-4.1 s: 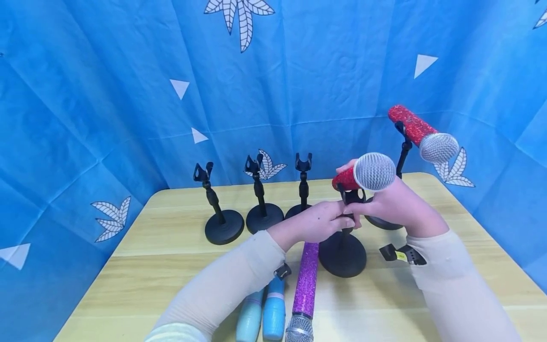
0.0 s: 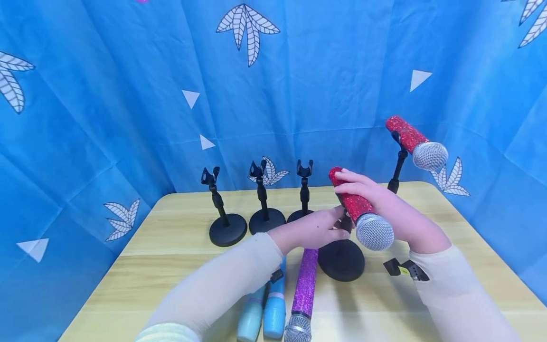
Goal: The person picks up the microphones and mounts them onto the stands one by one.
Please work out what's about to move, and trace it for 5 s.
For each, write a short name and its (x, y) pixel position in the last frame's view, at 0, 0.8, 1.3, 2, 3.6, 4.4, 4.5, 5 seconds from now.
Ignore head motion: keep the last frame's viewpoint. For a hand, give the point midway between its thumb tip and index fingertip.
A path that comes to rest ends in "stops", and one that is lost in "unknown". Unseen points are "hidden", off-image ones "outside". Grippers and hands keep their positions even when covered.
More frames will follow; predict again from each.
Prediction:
left hand: (349, 229) (341, 282) (342, 239) (351, 225) (348, 226) (348, 223) stops
right hand: (343, 207) (351, 267) (353, 228) (342, 207) (351, 234) (344, 259) (344, 258) (342, 229)

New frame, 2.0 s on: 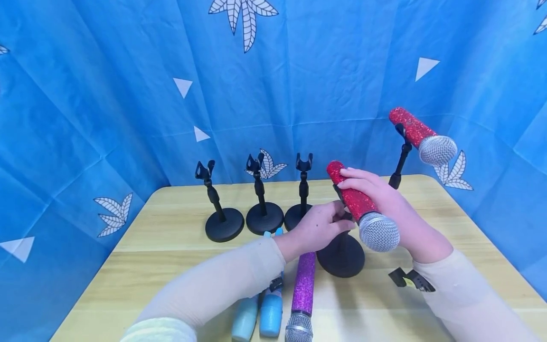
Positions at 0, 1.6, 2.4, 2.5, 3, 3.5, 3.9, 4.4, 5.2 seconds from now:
red glitter microphone: (361, 204) (360, 204) (361, 202) (361, 202) (361, 202) (364, 186) (366, 180) stops
left hand: (352, 223) (349, 223) (349, 220) (349, 219) (350, 217) (352, 205) (351, 200) stops
right hand: (343, 205) (352, 231) (344, 257) (344, 256) (342, 226) (337, 218) (336, 216) (342, 224) (342, 223)

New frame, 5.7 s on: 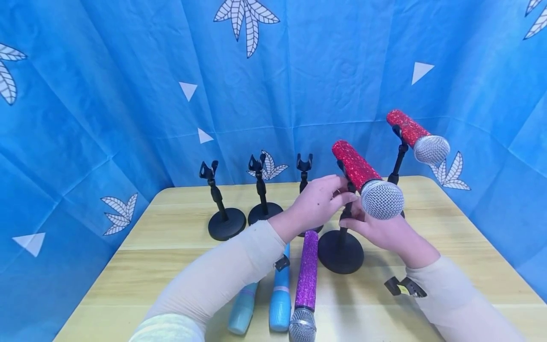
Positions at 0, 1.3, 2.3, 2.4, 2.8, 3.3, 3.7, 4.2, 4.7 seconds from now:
red glitter microphone: (366, 179) (364, 181) (365, 180) (365, 180) (364, 180) (365, 160) (364, 148) (362, 143) (363, 142)
black microphone stand: (344, 226) (344, 227) (344, 224) (344, 224) (345, 223) (348, 208) (349, 196) (349, 191) (348, 187)
left hand: (350, 197) (348, 198) (332, 233) (331, 248) (332, 276) (337, 251) (339, 235) (338, 227) (324, 217)
right hand: (341, 224) (335, 225) (345, 250) (345, 257) (347, 273) (344, 248) (347, 235) (347, 230) (343, 231)

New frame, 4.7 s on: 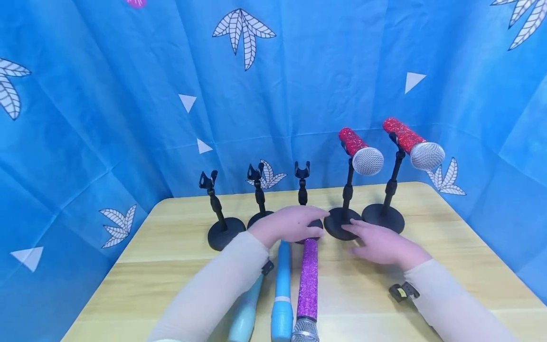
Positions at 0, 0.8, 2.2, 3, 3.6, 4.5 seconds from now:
purple glitter microphone: (308, 292) (304, 290) (307, 284) (342, 217) (346, 208) (329, 183)
black microphone stand: (303, 196) (303, 196) (303, 196) (302, 201) (302, 208) (300, 232)
left hand: (323, 224) (265, 187) (277, 190) (304, 188) (305, 196) (305, 221)
right hand: (343, 238) (303, 268) (302, 272) (340, 214) (341, 208) (317, 190)

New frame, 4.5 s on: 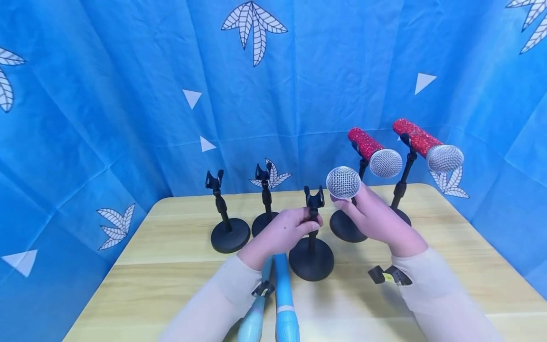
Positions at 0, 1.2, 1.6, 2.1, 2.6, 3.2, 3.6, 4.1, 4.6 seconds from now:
purple glitter microphone: (346, 187) (319, 177) (318, 170) (318, 176) (318, 172) (312, 178) (317, 190) (319, 193) (317, 205)
right hand: (331, 194) (300, 189) (302, 189) (299, 192) (302, 191) (300, 191) (299, 193) (306, 195) (306, 198)

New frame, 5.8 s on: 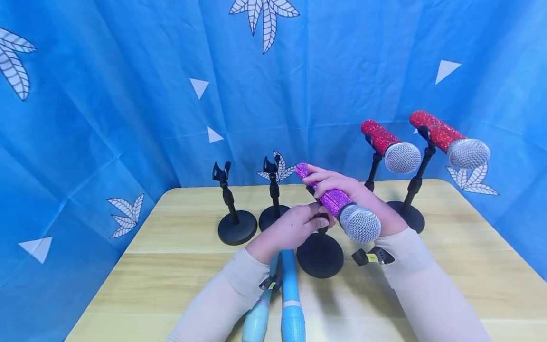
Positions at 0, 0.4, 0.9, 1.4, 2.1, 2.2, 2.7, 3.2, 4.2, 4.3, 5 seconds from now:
left hand: (327, 221) (328, 222) (329, 222) (327, 226) (314, 245) (317, 259) (321, 286) (319, 274) (325, 223) (324, 223) (323, 220)
right hand: (318, 208) (314, 210) (315, 210) (315, 211) (333, 214) (335, 229) (330, 274) (330, 266) (325, 261) stops

